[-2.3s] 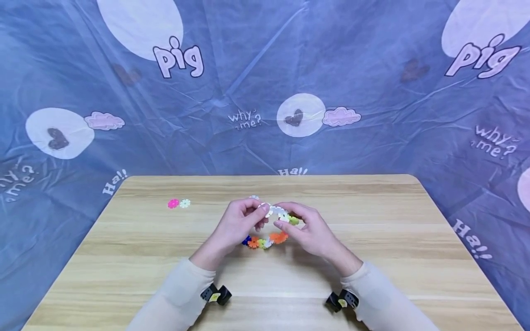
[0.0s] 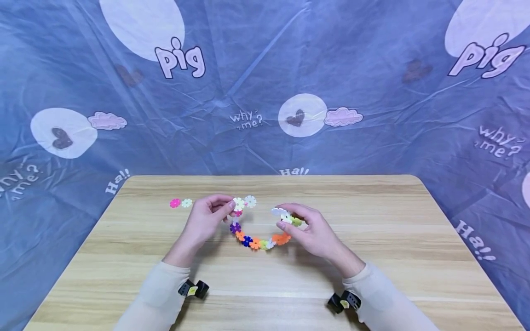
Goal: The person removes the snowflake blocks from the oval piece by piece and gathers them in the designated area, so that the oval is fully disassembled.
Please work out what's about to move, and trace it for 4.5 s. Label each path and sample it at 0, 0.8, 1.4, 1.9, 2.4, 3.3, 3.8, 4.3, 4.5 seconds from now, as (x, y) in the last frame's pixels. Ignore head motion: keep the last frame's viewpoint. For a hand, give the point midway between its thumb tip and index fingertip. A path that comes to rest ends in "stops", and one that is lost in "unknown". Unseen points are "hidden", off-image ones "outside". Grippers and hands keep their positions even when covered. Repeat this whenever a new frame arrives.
cream snowflake block: (238, 203) (213, 196) (205, 195) (201, 199) (197, 202) stops
left hand: (237, 204) (212, 196) (205, 196) (201, 200) (197, 200) (199, 196) (218, 197) (231, 201) (236, 204)

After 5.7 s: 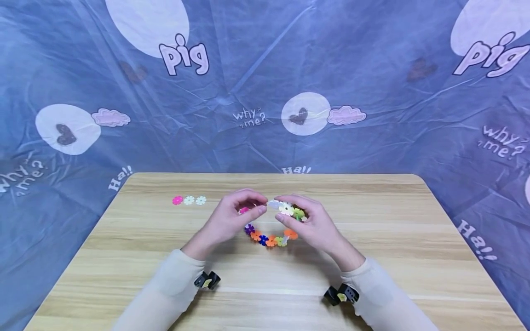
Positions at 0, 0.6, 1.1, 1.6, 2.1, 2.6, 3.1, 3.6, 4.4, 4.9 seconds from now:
white snowflake block: (275, 204) (272, 203) (270, 203) (268, 203) (264, 202) (258, 202) (249, 201) (239, 205) (214, 205) (199, 208)
left hand: (271, 208) (272, 208) (276, 208) (277, 207) (275, 206) (266, 206) (255, 204) (242, 206) (213, 206) (197, 209)

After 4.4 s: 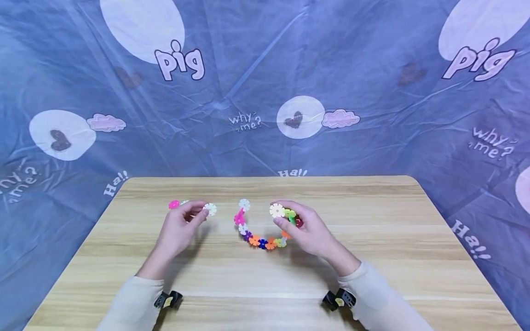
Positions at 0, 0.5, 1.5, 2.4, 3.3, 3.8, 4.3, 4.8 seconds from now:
white snowflake block: (210, 209) (196, 212) (177, 213) (168, 217) stops
left hand: (209, 209) (194, 213) (175, 215) (166, 218) (169, 212) (189, 210) (213, 214) (238, 215)

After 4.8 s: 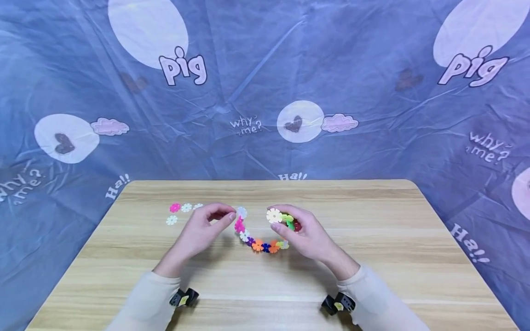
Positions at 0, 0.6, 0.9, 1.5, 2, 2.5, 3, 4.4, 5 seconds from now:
cream snowflake block: (274, 216) (274, 216) (272, 217) (265, 216) (263, 217) (259, 216) (256, 217) (225, 216) (209, 217)
yellow snowflake block: (287, 218) (286, 219) (285, 219) (277, 217) (274, 218) (271, 217) stops
left hand: (238, 217) (259, 217) (267, 220) (263, 221) (268, 222) (266, 221) (263, 222) (224, 217) (208, 219)

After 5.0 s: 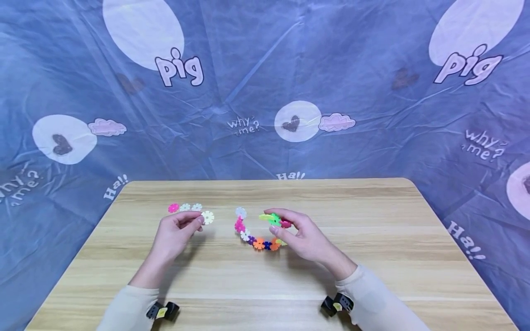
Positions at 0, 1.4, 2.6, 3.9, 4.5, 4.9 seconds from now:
cream snowflake block: (207, 217) (185, 216) stops
left hand: (206, 219) (182, 218) (176, 218) (189, 218) (212, 219) (229, 220)

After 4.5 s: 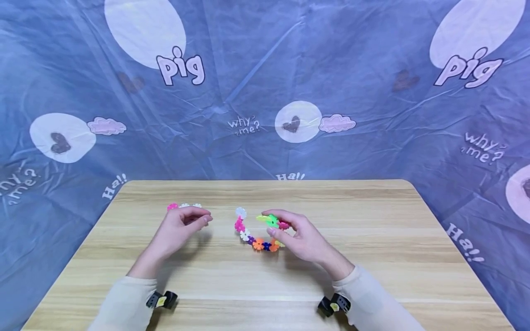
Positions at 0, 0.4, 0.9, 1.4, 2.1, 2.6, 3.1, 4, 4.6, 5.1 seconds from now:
yellow snowflake block: (263, 218) (262, 218) (261, 218) (257, 218) (254, 216) (255, 216) (254, 217) (250, 215) (239, 215) (228, 216)
left hand: (212, 219) (229, 220) (247, 222) (258, 221) (258, 220) (262, 221) (262, 221) (258, 220) (243, 216) (228, 215)

